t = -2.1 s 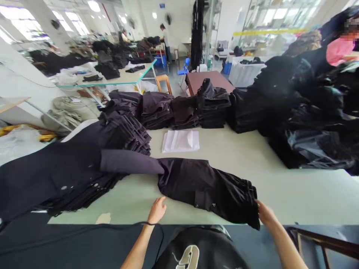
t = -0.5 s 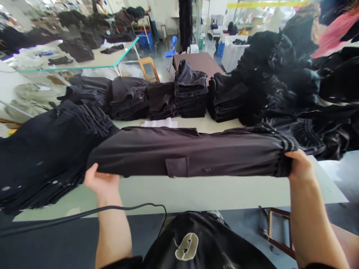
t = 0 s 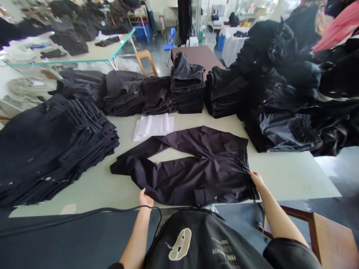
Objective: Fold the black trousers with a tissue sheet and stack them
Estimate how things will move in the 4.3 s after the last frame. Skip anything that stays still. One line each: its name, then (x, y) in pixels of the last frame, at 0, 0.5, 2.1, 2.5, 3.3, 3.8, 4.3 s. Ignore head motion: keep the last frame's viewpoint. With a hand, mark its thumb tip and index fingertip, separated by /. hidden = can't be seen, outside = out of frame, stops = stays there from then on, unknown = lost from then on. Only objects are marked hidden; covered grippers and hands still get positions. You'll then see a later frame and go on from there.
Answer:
black cargo trousers: (188, 170) (186, 168) (189, 171) (191, 171) (177, 169) stops
left hand: (149, 188)/(150, 186) (154, 185)/(154, 184) (101, 197)/(99, 198) (106, 204)/(103, 203) (111, 153)/(113, 146) (127, 163)/(130, 157) unknown

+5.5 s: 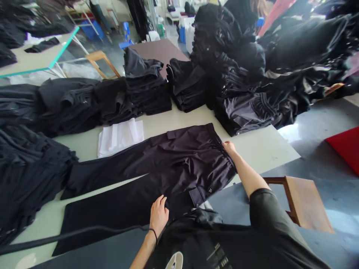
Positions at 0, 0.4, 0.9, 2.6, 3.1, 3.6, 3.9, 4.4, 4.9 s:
black cargo trousers: (157, 178) (163, 175) (163, 176) (159, 168) (159, 168) (173, 179) (173, 182) (176, 184) (168, 186)
left hand: (164, 208)/(168, 198) (163, 207)/(166, 198) (159, 222)/(164, 209) (128, 158)/(132, 157) (139, 156)/(139, 157) (148, 171)/(149, 174) (145, 183)/(142, 184) (134, 219)/(135, 220) (79, 203)/(78, 201)

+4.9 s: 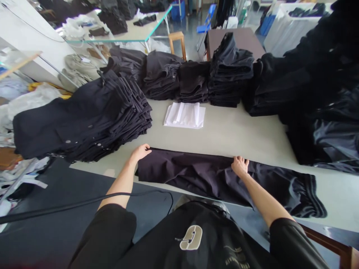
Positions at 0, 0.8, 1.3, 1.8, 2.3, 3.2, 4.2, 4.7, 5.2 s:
left hand: (150, 152)/(149, 151) (145, 165)/(141, 162) (142, 166)/(139, 161) (173, 156)/(176, 152) (181, 166)/(186, 161) (183, 176)/(187, 167) (184, 153)/(184, 154) (184, 152)/(185, 153) (186, 158)/(189, 154)
right hand: (235, 163)/(234, 159) (221, 170)/(221, 165) (232, 188)/(234, 179) (213, 158)/(212, 158) (214, 155)/(213, 155) (190, 179)/(187, 169) stops

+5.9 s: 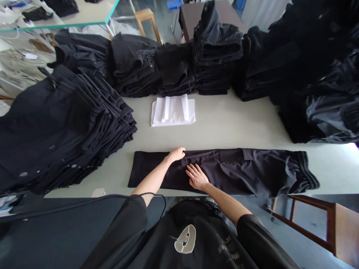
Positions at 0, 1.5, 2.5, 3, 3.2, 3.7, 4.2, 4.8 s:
left hand: (184, 154)/(185, 152) (189, 181)/(189, 183) (187, 160)/(189, 153) (174, 156)/(172, 151) (198, 156)/(201, 150) (206, 147)/(207, 148) (212, 146)/(214, 147) (188, 167)/(189, 161)
right hand: (190, 179)/(186, 170) (200, 179)/(199, 173) (204, 171)/(203, 162) (203, 170)/(202, 162) (204, 172)/(201, 163) (206, 172)/(207, 161) (207, 172)/(208, 161) (209, 160)/(207, 153)

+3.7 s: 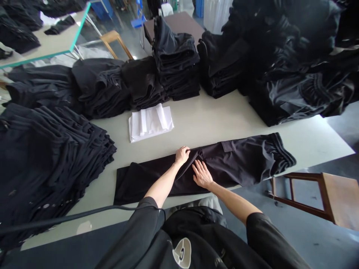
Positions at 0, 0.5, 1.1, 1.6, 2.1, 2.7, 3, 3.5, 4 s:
black cargo trousers: (205, 167) (204, 166) (207, 167) (207, 170) (206, 170) (198, 172) (196, 172) (202, 169) (200, 166)
left hand: (189, 151)/(190, 151) (194, 148)/(196, 148) (174, 175)/(175, 168) unknown
right hand: (194, 175)/(192, 164) (195, 175)/(193, 164) (193, 163)/(190, 156) (194, 158)/(191, 152) (196, 160)/(191, 153) (206, 162)/(202, 156) (268, 166)/(276, 162) (276, 152)/(286, 145) (270, 151)/(275, 144)

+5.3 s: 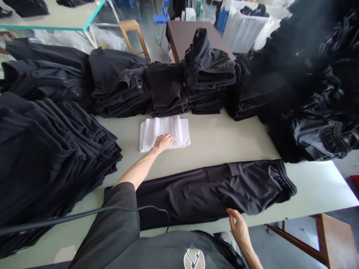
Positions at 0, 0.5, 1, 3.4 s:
white tissue sheet: (165, 131) (164, 131) (129, 174) (213, 201)
white tissue sheet: hidden hidden (125, 114) (138, 148)
left hand: (171, 139)/(172, 142) (157, 127)/(159, 126) (117, 126)/(119, 123) (134, 145)/(133, 144)
right hand: (230, 214)/(226, 211) (227, 214)/(223, 212) (225, 211)/(220, 207) (228, 190)/(229, 190)

